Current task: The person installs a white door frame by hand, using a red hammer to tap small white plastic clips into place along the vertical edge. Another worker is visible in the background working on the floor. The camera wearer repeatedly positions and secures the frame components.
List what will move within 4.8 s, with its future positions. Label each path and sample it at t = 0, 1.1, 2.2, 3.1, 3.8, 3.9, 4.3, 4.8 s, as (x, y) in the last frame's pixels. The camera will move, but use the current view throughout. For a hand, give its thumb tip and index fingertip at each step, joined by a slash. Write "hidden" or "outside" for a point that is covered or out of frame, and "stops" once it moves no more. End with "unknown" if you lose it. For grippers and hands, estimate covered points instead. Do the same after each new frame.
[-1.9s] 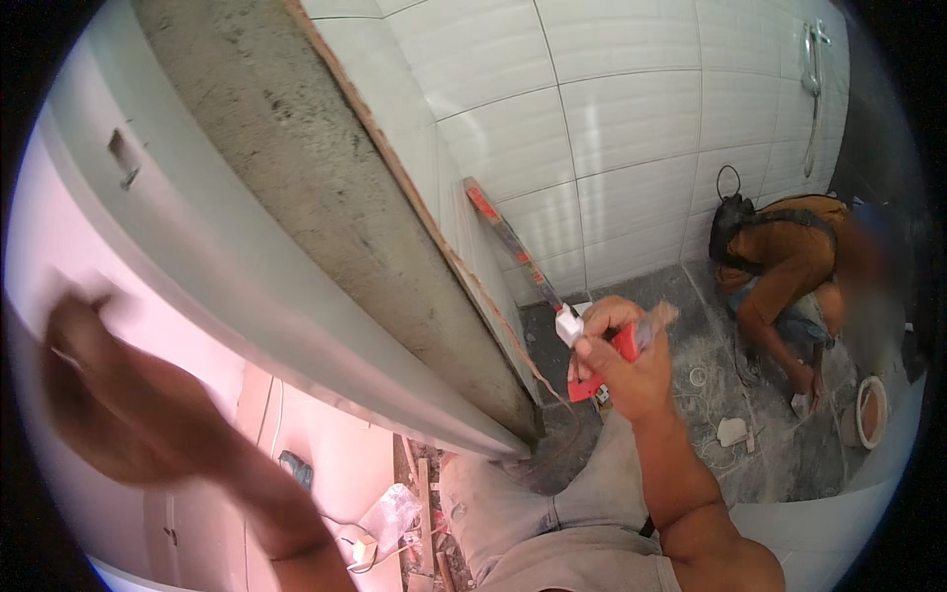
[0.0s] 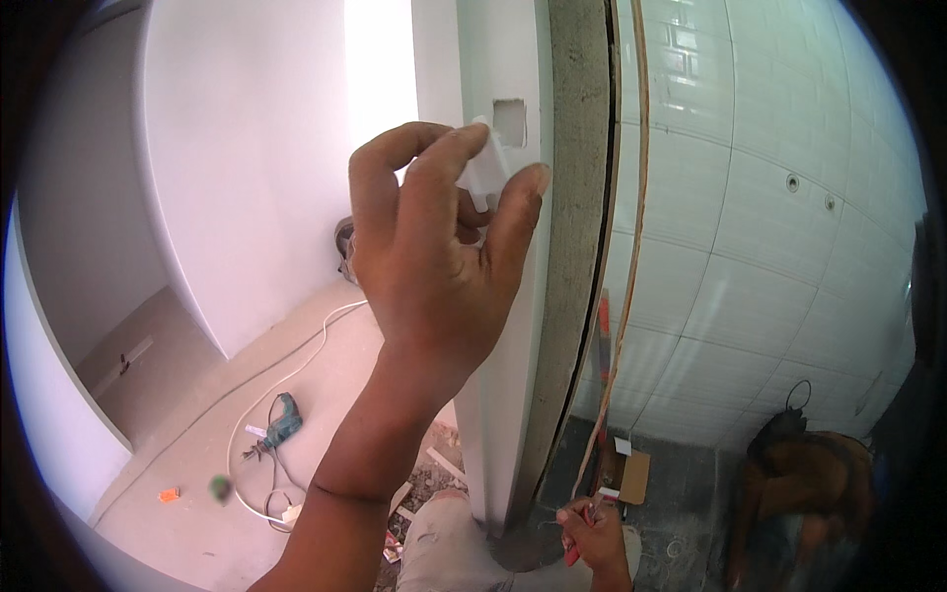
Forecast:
red utility knife: (580, 533) (548, 550) hidden hidden hidden hidden hidden hidden
white plastic strike plate: (485, 166) (476, 131) (448, 127) (419, 129) (454, 139) (461, 138) (459, 134) (399, 288)
left hand: (515, 200)/(470, 158) (461, 179)/(476, 147) (442, 170)/(445, 146) (412, 166)/(429, 142) (448, 180)/(459, 144) (453, 181)/(468, 141) (427, 172)/(446, 144) (402, 311)/(398, 300)
right hand: (565, 513)/(568, 521) (539, 513)/(536, 515) (555, 510)/(549, 519) (553, 515)/(550, 513) (569, 490)/(568, 489) (572, 487)/(570, 487) (584, 480)/(583, 481) (630, 465)/(628, 468)

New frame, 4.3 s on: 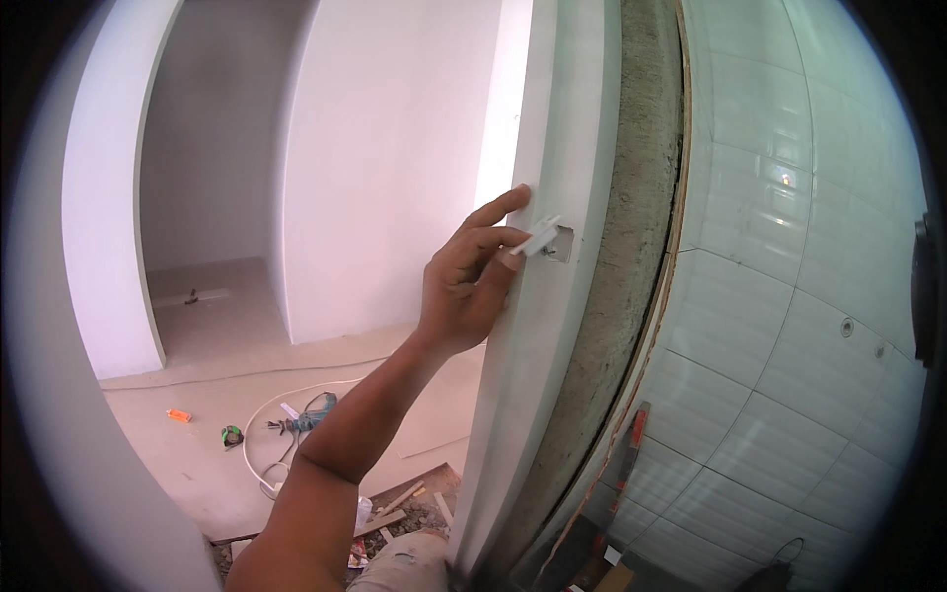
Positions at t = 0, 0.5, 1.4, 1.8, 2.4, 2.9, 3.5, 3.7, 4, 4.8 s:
red utility knife: hidden hidden (655, 244) (632, 235) (638, 242) (641, 239) (616, 234) (599, 208) (630, 219) (619, 218)
white plastic strike plate: (537, 237) (465, 334) hidden hidden hidden hidden hidden hidden hidden hidden
left hand: (508, 257)/(526, 242) (460, 350)/(461, 343) (585, 403)/(531, 333) (572, 389)/(531, 335) (567, 387)/(528, 333) (569, 393)/(533, 336) (568, 392)/(525, 331) (567, 391)/(525, 334) (567, 390)/(526, 337) (568, 399)/(518, 332)
right hand: (559, 566)/(558, 568) (606, 566)/(603, 569) (679, 275)/(670, 245) (652, 252)/(661, 245) (647, 253)/(678, 241) (653, 254)/(673, 227) (619, 241)/(644, 222) (598, 223)/(621, 206) (632, 230)/(659, 229) (627, 226)/(647, 225)

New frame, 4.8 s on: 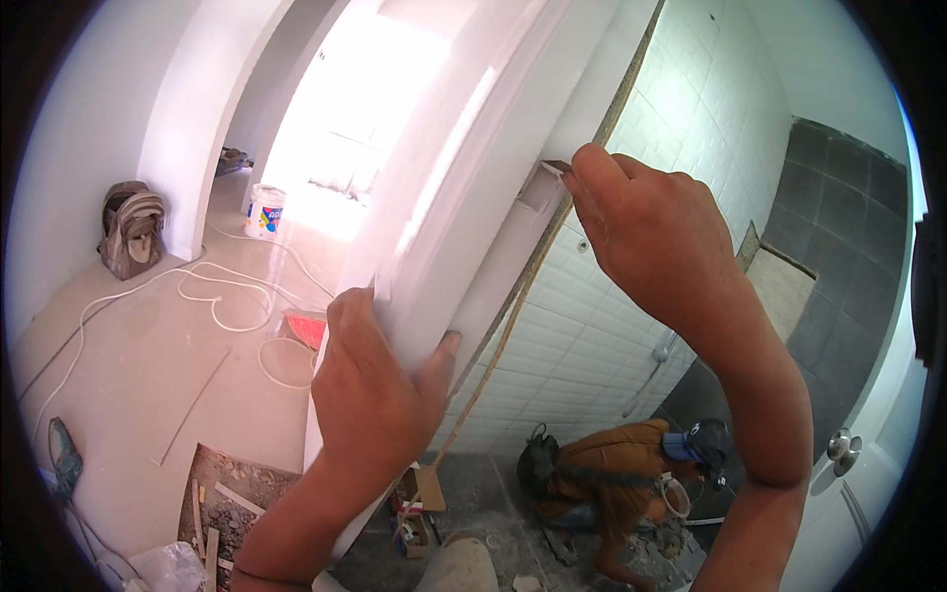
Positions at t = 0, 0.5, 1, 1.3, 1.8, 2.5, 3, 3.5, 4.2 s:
red utility knife: (561, 167) (562, 165) (569, 170) (572, 174) (576, 178) (564, 171) (564, 167) (566, 166) (638, 175)
left hand: (443, 354)/(363, 285) (443, 376)/(375, 281) (444, 372)/(381, 280) (448, 376)/(383, 282) (442, 372)/(376, 279) stops
right hand: (577, 182)/(598, 188) (581, 181)/(607, 192) (587, 187)/(611, 195) (590, 192)/(616, 203) (591, 197)/(620, 210) (573, 186)/(599, 200) (576, 188)/(599, 193) (577, 184)/(605, 197) (620, 188)/(646, 207)

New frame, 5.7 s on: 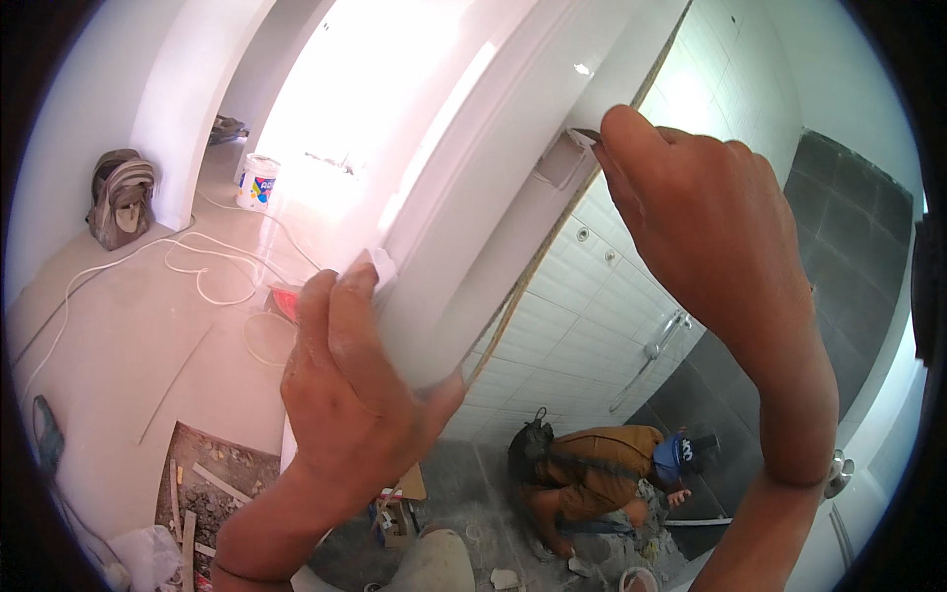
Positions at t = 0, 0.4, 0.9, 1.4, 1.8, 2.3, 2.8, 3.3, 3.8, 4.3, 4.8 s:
red utility knife: (589, 136) (588, 131) (598, 122) (614, 118) (622, 131) (605, 142) (597, 134) (621, 143) (667, 335) (555, 378) (684, 426)
white plastic strike plate: (379, 266) (379, 261) (385, 256) (402, 250) (404, 253) (401, 253) (392, 241) (394, 244) (366, 251) (341, 206) (254, 375)
left hand: (426, 366)/(357, 260) (421, 363)/(361, 256) (430, 363)/(358, 249) (436, 364)/(362, 245) (444, 353)/(381, 241) (437, 351)/(376, 247) (439, 350)/(370, 235) (429, 349)/(372, 238) (435, 308)/(347, 241) (379, 199)/(332, 210) (303, 340)/(296, 392)
right hand: (612, 155)/(639, 164) (622, 144)/(642, 152) (622, 139)/(644, 141) (632, 141)/(649, 140) (639, 153)/(666, 171) (611, 163)/(642, 182) (603, 152)/(636, 167) (656, 157)/(676, 170) (668, 352)/(659, 360) (564, 387)/(546, 386) (616, 341)/(606, 367)

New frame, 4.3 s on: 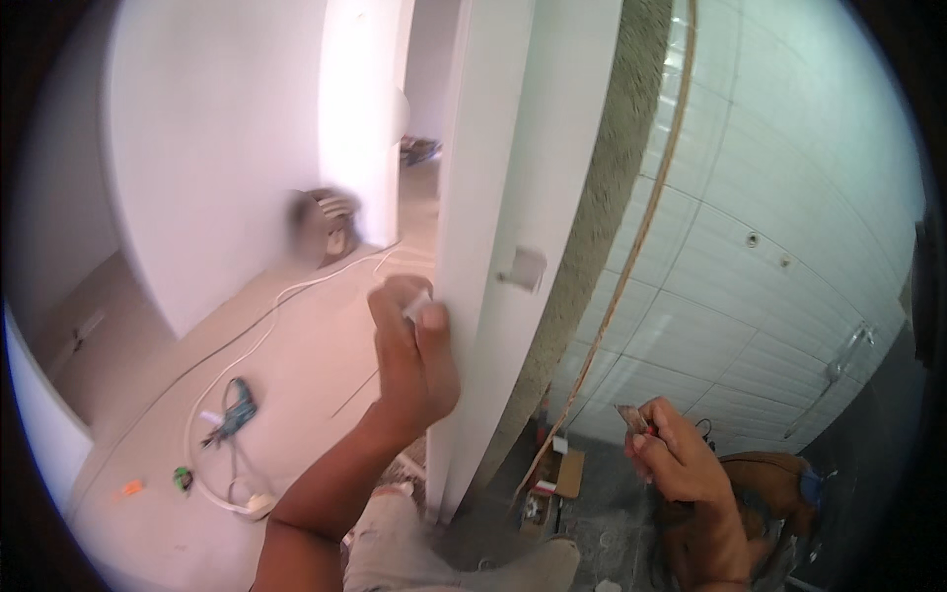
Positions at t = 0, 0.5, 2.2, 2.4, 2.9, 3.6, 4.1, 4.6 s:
red utility knife: (635, 422) (590, 521) (453, 526) (457, 492) (495, 433) (434, 439) (450, 427) (428, 424)
white plastic strike plate: (417, 306) (365, 398) hidden hidden outside hidden hidden hidden
left hand: (435, 303)/(419, 303) (392, 384)/(393, 407) (354, 587)/(350, 552) (334, 468)/(336, 450) outside unknown
right hand: (635, 433)/(630, 427) (584, 426)/(536, 446) (506, 391)/(456, 401) (517, 375)/(469, 377) (532, 332)/(502, 336) (501, 327)/(480, 349) (507, 315)/(487, 333) (502, 315)/(478, 331)

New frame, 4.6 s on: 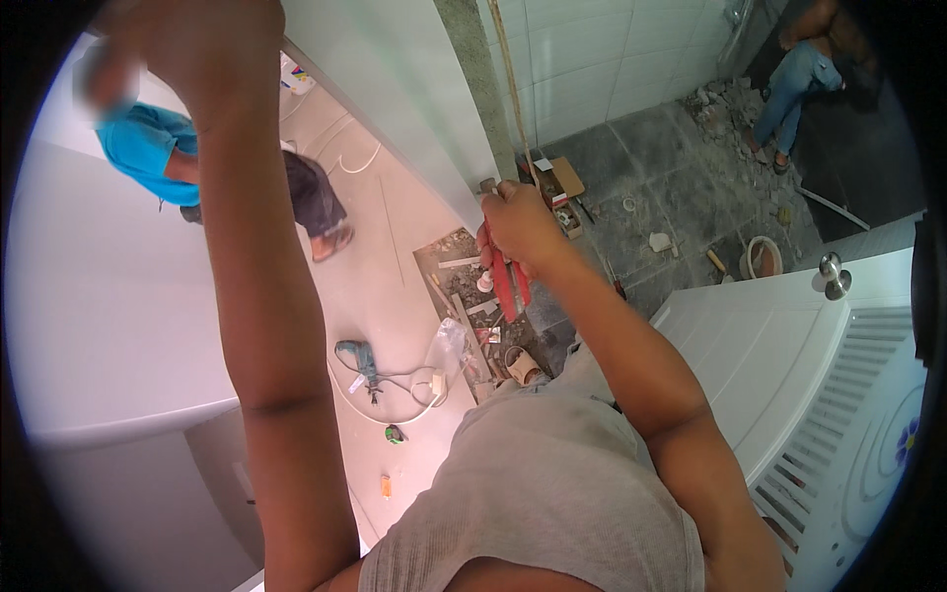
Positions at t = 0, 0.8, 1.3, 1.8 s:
red utility knife: (500, 263) (537, 276) (517, 259) (520, 254)
right hand: (484, 199)/(478, 210) (515, 215)/(512, 235) (488, 206)/(483, 227) (489, 199)/(483, 220)

